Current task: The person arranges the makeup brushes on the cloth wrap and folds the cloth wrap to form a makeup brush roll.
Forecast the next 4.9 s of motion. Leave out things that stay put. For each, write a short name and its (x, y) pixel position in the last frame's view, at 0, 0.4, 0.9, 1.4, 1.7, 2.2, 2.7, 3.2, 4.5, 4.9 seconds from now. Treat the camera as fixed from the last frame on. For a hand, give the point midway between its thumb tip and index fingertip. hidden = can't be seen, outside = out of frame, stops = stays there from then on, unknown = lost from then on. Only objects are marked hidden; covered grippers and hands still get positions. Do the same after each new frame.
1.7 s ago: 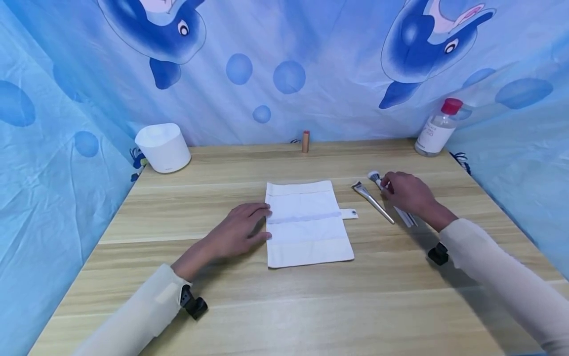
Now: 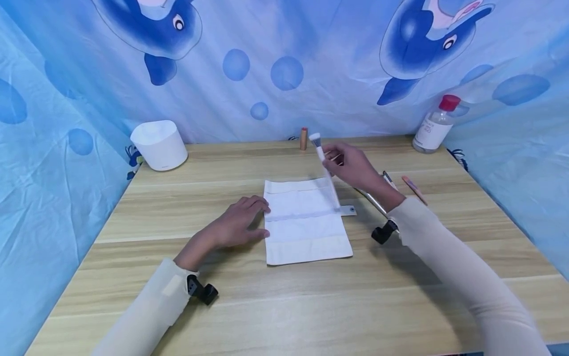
white brush with fluffy gray bristles: (327, 172) (300, 177) (283, 178) (278, 183) (277, 190) (275, 207) (276, 217) stops
silver brush with wide flat head: (373, 201) (373, 201) (373, 201) (373, 201) (373, 201) (373, 201) (373, 201) (373, 201) (370, 198) (358, 177)
right hand: (318, 157) (294, 157) (279, 155) (274, 161) (272, 169) (271, 186) (271, 201) (282, 194) (357, 187) (345, 161)

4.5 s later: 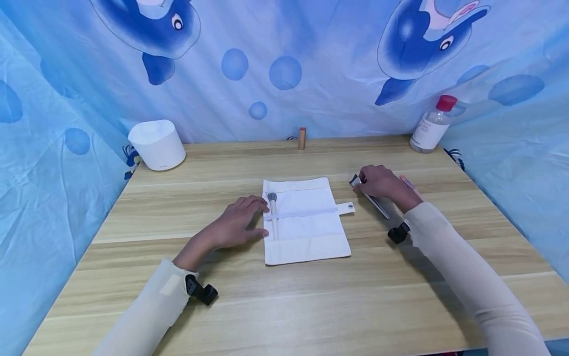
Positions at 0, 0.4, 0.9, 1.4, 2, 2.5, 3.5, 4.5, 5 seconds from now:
silver brush with wide flat head: (369, 197) (357, 176) (331, 172) (309, 177) (290, 184) (289, 199) (291, 222) stops
right hand: (356, 186) (343, 160) (322, 153) (303, 155) (283, 164) (281, 178) (288, 202) (378, 176) (381, 189)

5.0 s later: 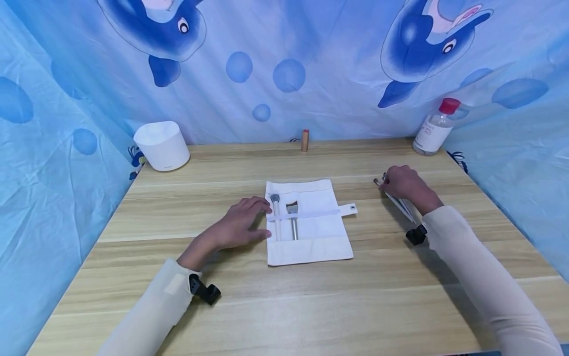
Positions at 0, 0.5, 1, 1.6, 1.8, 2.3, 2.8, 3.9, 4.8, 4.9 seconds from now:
white brush with small dark round tip: (393, 201) (389, 202) (370, 190) (345, 179) (341, 177) (320, 179) (307, 183) (305, 213) (304, 220) (304, 220)
right hand: (383, 191) (373, 192) (355, 174) (334, 158) (330, 156) (317, 156) (306, 161) (297, 193) (300, 201) (301, 195)

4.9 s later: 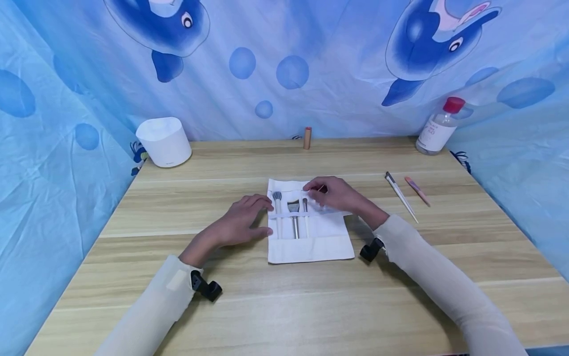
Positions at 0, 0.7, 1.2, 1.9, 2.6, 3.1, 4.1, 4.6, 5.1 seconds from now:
slim white brush with tiny tip: (401, 198) (401, 198) (401, 198) (397, 198) (390, 193) (369, 177) (328, 175) (319, 179) (316, 197)
right hand: (303, 192) (358, 161) (389, 174) (387, 191) (381, 182) (359, 156) (325, 153) (316, 163) (311, 176)

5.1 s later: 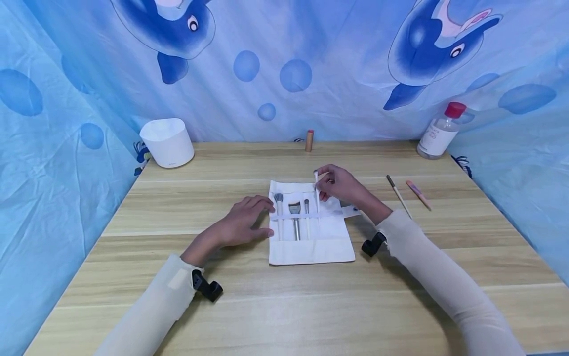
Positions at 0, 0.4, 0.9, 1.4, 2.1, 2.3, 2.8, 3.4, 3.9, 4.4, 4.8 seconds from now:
slim white brush with tiny tip: (317, 199) (318, 208) (320, 216) stops
thin beige brush with dark ferrule: (399, 197) (399, 197) (399, 197) (399, 197) (402, 202) (395, 198) (387, 193) (368, 176) (353, 170) (338, 175) (327, 181)
right hand: (312, 179) (312, 190) (315, 204) (323, 193) (383, 182) (387, 188) (380, 186) (360, 159) (347, 150) (334, 154) (325, 162)

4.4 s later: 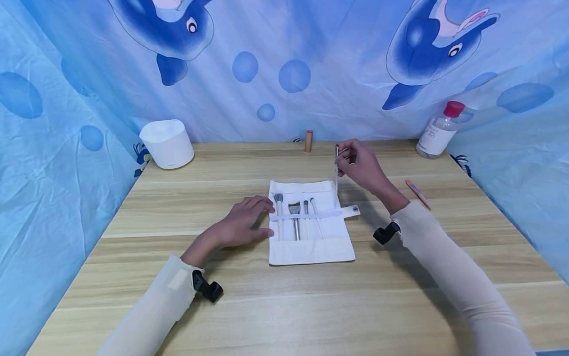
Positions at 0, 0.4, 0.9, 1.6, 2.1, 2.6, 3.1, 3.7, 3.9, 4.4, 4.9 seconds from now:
thin beige brush with dark ferrule: (337, 175) (327, 181) (326, 196) (328, 216) (328, 220) stops
small pink brush: (418, 194) (418, 194) (418, 194) (418, 194) (418, 194) (418, 194) (418, 194) (406, 187) (399, 175) (371, 165) (346, 177)
right hand: (334, 154) (325, 162) (321, 175) (322, 202) (329, 192) (378, 167) (416, 184) (400, 180) (393, 169) (365, 156) (339, 165)

